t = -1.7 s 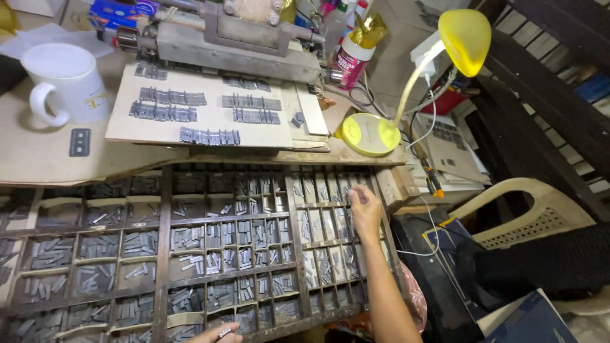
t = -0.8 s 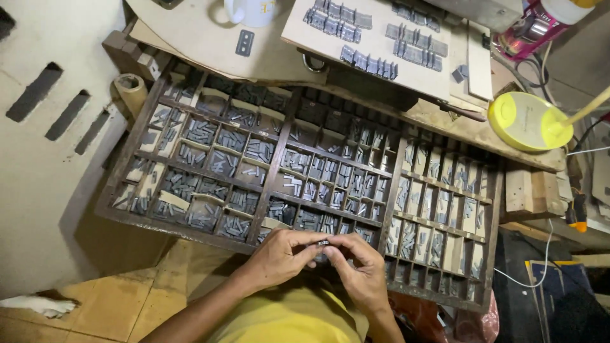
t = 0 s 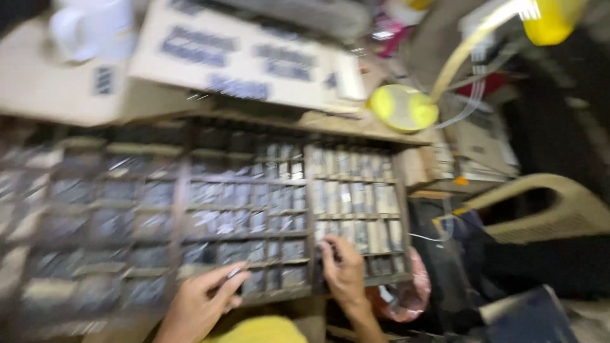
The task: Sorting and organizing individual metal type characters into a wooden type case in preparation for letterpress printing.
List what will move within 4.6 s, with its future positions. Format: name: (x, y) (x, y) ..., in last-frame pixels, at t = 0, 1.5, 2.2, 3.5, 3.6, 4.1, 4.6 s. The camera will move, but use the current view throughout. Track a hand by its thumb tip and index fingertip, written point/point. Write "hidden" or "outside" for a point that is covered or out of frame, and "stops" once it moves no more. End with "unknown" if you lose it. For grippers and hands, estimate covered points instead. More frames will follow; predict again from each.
short row of metal type: (234, 273) (243, 278) (247, 275) (253, 280) (257, 280) (246, 261) (251, 264)
left hand: (241, 278)/(247, 270) (251, 282)/(257, 268) (254, 280)/(260, 263) (257, 284)/(266, 261) (255, 287)/(263, 265) (249, 273)/(251, 258) (252, 271)/(260, 256)
right hand: (324, 245)/(322, 241) (361, 218)/(357, 214) (370, 205)/(370, 199) (257, 284)/(254, 278) (259, 282)/(258, 280) (367, 198)/(363, 206) (393, 192)/(389, 188)

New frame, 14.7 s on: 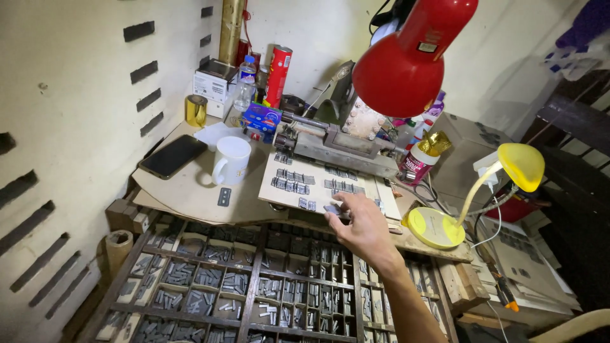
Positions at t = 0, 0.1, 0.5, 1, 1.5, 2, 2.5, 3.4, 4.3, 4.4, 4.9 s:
line of grey metal type: (332, 210) (333, 212) (330, 235) outside outside outside outside outside outside stops
right hand: (328, 218)/(331, 201) (329, 217)/(333, 202) (331, 243)/(333, 221) outside outside outside (367, 272)/(368, 267) outside outside outside outside

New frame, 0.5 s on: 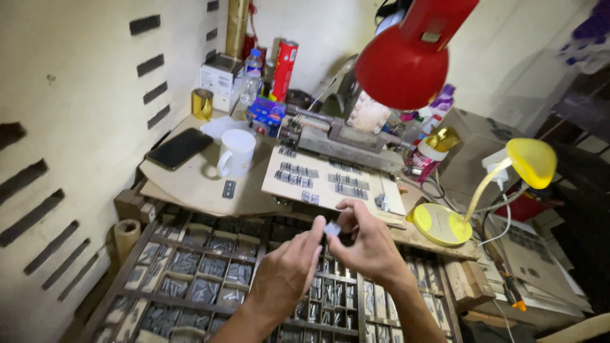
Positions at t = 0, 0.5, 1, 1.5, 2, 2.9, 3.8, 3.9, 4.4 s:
line of grey metal type: (332, 230) outside outside outside outside outside outside stops
left hand: (316, 251)/(320, 217) outside/(300, 337) outside outside outside outside outside outside outside
right hand: (332, 237)/(334, 216) outside outside outside (369, 267)/(371, 262) outside/(411, 338) outside outside outside

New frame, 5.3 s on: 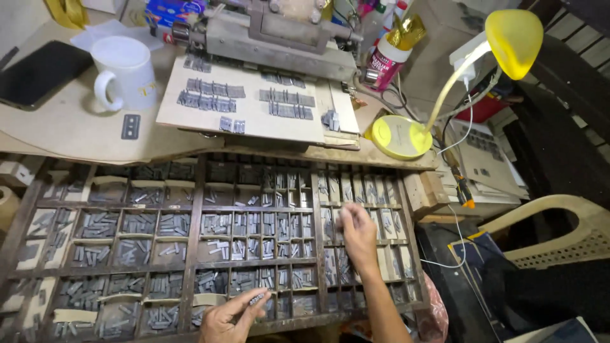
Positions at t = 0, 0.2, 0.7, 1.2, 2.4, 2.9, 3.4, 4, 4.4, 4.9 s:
line of grey metal type: (256, 298) (256, 298) (254, 298) (247, 287) (256, 290) (258, 290) (270, 292) (275, 291) (275, 293) (268, 299)
left hand: (262, 304)/(265, 288) (260, 302)/(264, 286) (261, 304)/(263, 287) (254, 290)/(257, 282) (262, 289)/(263, 280) (264, 292)/(266, 284) (272, 297)/(277, 282) (280, 299)/(281, 281) (277, 299)/(282, 283) (273, 305)/(278, 294)
right hand: (343, 212)/(337, 212) (329, 191)/(329, 186) (348, 252)/(359, 235) (351, 257)/(363, 239) (394, 266)/(389, 258) (386, 257)/(386, 236) (352, 271)/(349, 257) (285, 299)/(279, 283) (283, 296)/(278, 290) (397, 270)/(396, 266)

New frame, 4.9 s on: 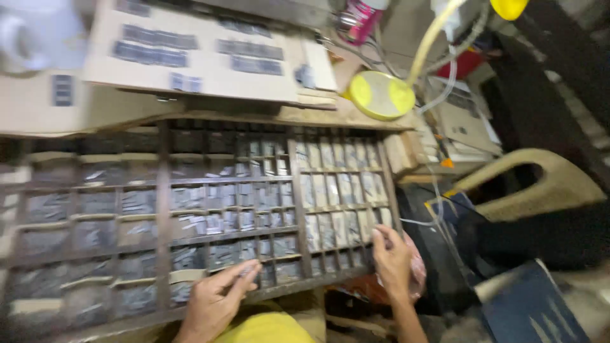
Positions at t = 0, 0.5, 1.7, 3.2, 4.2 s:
line of grey metal type: (247, 272) hidden (219, 275) (218, 269) (225, 263)
left hand: (253, 277)/(258, 266) (202, 280)/(215, 270) (216, 285)/(225, 260) (222, 269)/(230, 255) (231, 269)/(240, 258)
right hand: (377, 233)/(376, 228) (185, 228)/(189, 231) (230, 283)/(221, 269) (366, 153)/(367, 151) (314, 197)/(321, 182)

